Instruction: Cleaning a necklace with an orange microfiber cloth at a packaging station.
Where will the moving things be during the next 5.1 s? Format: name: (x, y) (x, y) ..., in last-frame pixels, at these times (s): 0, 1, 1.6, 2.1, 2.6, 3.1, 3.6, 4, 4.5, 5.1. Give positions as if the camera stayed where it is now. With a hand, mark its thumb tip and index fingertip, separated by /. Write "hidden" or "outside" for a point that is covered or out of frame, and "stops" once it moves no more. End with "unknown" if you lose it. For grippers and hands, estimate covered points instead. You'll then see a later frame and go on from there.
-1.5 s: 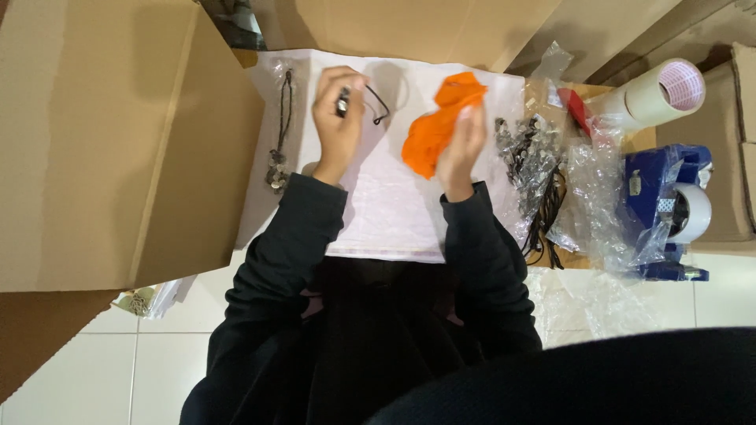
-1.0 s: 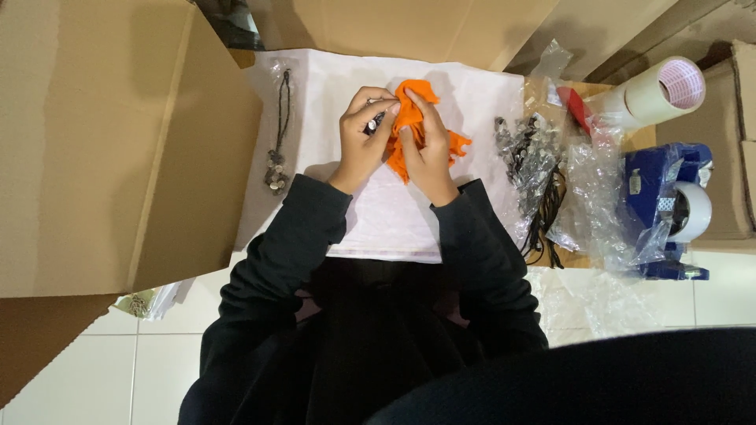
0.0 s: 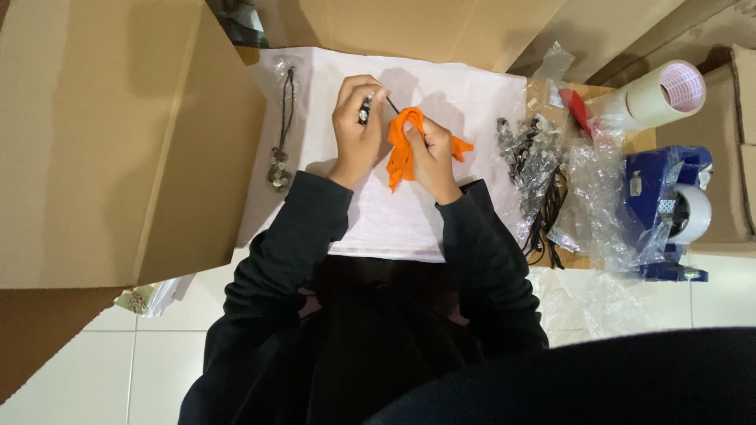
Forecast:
orange microfiber cloth: (404, 146) (405, 154) (406, 151) (406, 149) (450, 126) (438, 126) (416, 124) (424, 125) (418, 128) (407, 138)
black cord beaded necklace: (365, 111) (311, 89) (306, 87) (305, 87) (333, 86) (370, 100) (383, 106) (394, 111) (394, 120) (376, 115)
left hand: (379, 91)/(386, 93) (312, 66)/(327, 65) (308, 65)/(323, 65) (305, 64)/(321, 66) (331, 68)/(343, 75) (368, 82)/(382, 81) (400, 110)/(413, 118) (402, 112)/(406, 79) (402, 124)/(408, 84) (399, 110)/(402, 100)
right hand: (409, 123)/(414, 144) (408, 123)/(422, 151) (412, 118)/(431, 145) (414, 117)/(430, 141) (498, 102)/(489, 89) (474, 101)/(465, 110) (420, 117)/(411, 100) (445, 109)/(439, 89) (424, 113)/(423, 113) (413, 116)/(406, 103)

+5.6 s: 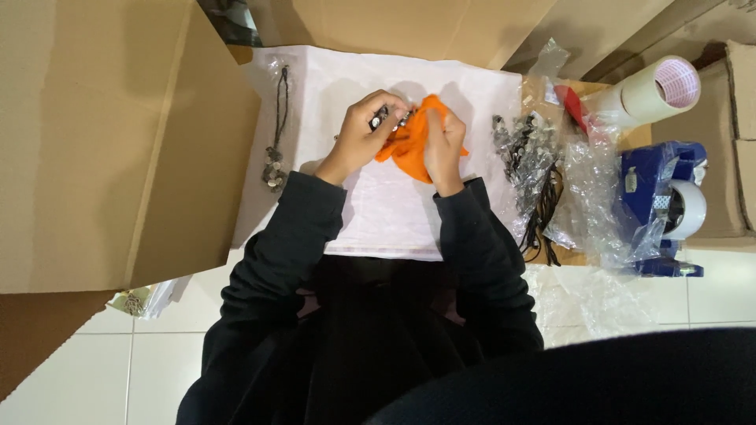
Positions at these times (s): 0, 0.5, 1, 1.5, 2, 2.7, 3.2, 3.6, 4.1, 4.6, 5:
orange microfiber cloth: (411, 144) (403, 142) (426, 133) (405, 141) (415, 145) (407, 146) (404, 146) (402, 149) (412, 146) stops
black cord beaded necklace: (384, 118) (376, 112) (387, 117) (374, 111) (385, 120) (378, 112) (376, 111) (371, 106) (397, 120) (390, 115) (391, 116)
left hand: (402, 110)/(409, 108) (395, 104)/(402, 96) (411, 121)/(411, 111) (397, 107)/(400, 95) (412, 124)/(409, 110) (394, 113)/(403, 99) (395, 103)/(401, 98) (387, 97)/(391, 91) (411, 131)/(405, 105) (401, 115)/(403, 98) (399, 123)/(401, 106)
right hand: (432, 110)/(429, 131) (406, 114)/(401, 111) (460, 102)/(441, 100) (407, 118)/(395, 98) (442, 114)/(429, 133) (421, 124)/(404, 123) (403, 127)/(394, 114) (395, 124)/(389, 112) (431, 121)/(424, 125) (415, 127)/(399, 111) (429, 124)/(416, 121)

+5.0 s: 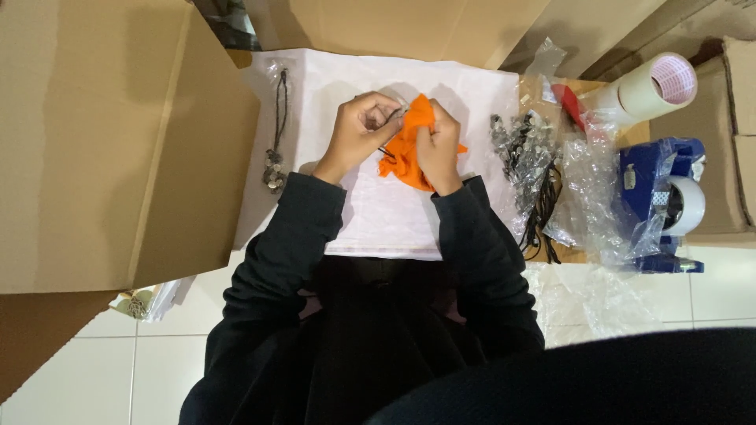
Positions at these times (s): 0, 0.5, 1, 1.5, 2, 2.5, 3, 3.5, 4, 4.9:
orange microfiber cloth: (406, 145) (410, 142) (414, 145) (403, 150) (411, 143) (424, 133) (430, 129) (438, 128) (438, 131) (422, 145)
black cord beaded necklace: (390, 117) (394, 116) (393, 118) (372, 112) (391, 115) (398, 126) (377, 113) (363, 108) (358, 109) (366, 118)
left hand: (398, 124)/(399, 107) (404, 114)/(407, 109) (403, 111)/(404, 107) (393, 101)/(393, 99) (410, 120)/(403, 111) (419, 134)/(420, 110) (399, 109)/(395, 104) (381, 94)/(371, 106) (373, 87)/(365, 100) (363, 86)/(366, 86)
right hand: (427, 124)/(414, 122) (414, 104)/(402, 105) (433, 119)/(425, 125) (391, 130)/(398, 126) (414, 105)/(406, 107) (425, 101)/(422, 100) (468, 95)/(467, 90) (486, 99)/(490, 84) (479, 98)/(489, 83) (411, 133)/(412, 112)

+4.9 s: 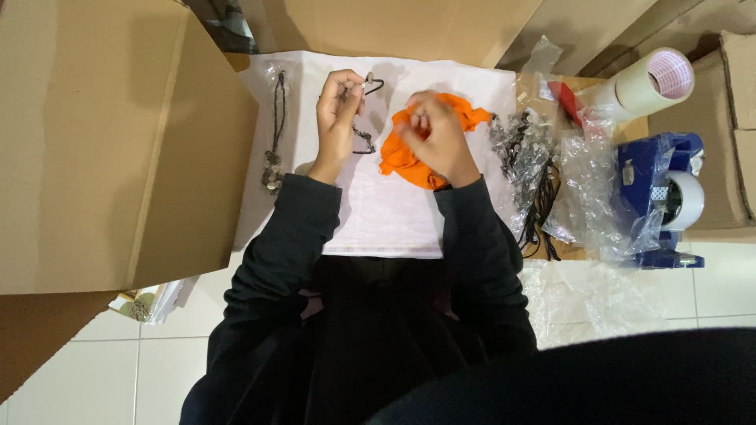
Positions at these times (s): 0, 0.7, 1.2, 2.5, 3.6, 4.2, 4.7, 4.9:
orange microfiber cloth: (418, 144) (452, 78) stops
black cord beaded necklace: (361, 118) (370, 126) (392, 155) (384, 151) (399, 148) stops
left hand: (357, 87)/(361, 87) (378, 103)/(384, 99) (407, 147)/(415, 138) (322, 118)/(328, 109) (384, 102)/(386, 95) (397, 109)/(405, 101) (404, 113)/(404, 106) (400, 109)/(400, 106)
right hand: (407, 132)/(407, 111) (427, 99)/(424, 79) (398, 142)/(391, 132) (433, 95)/(426, 97) (431, 102)/(413, 98) (415, 104)/(421, 94) (408, 109)/(408, 97) (408, 110)/(407, 100)

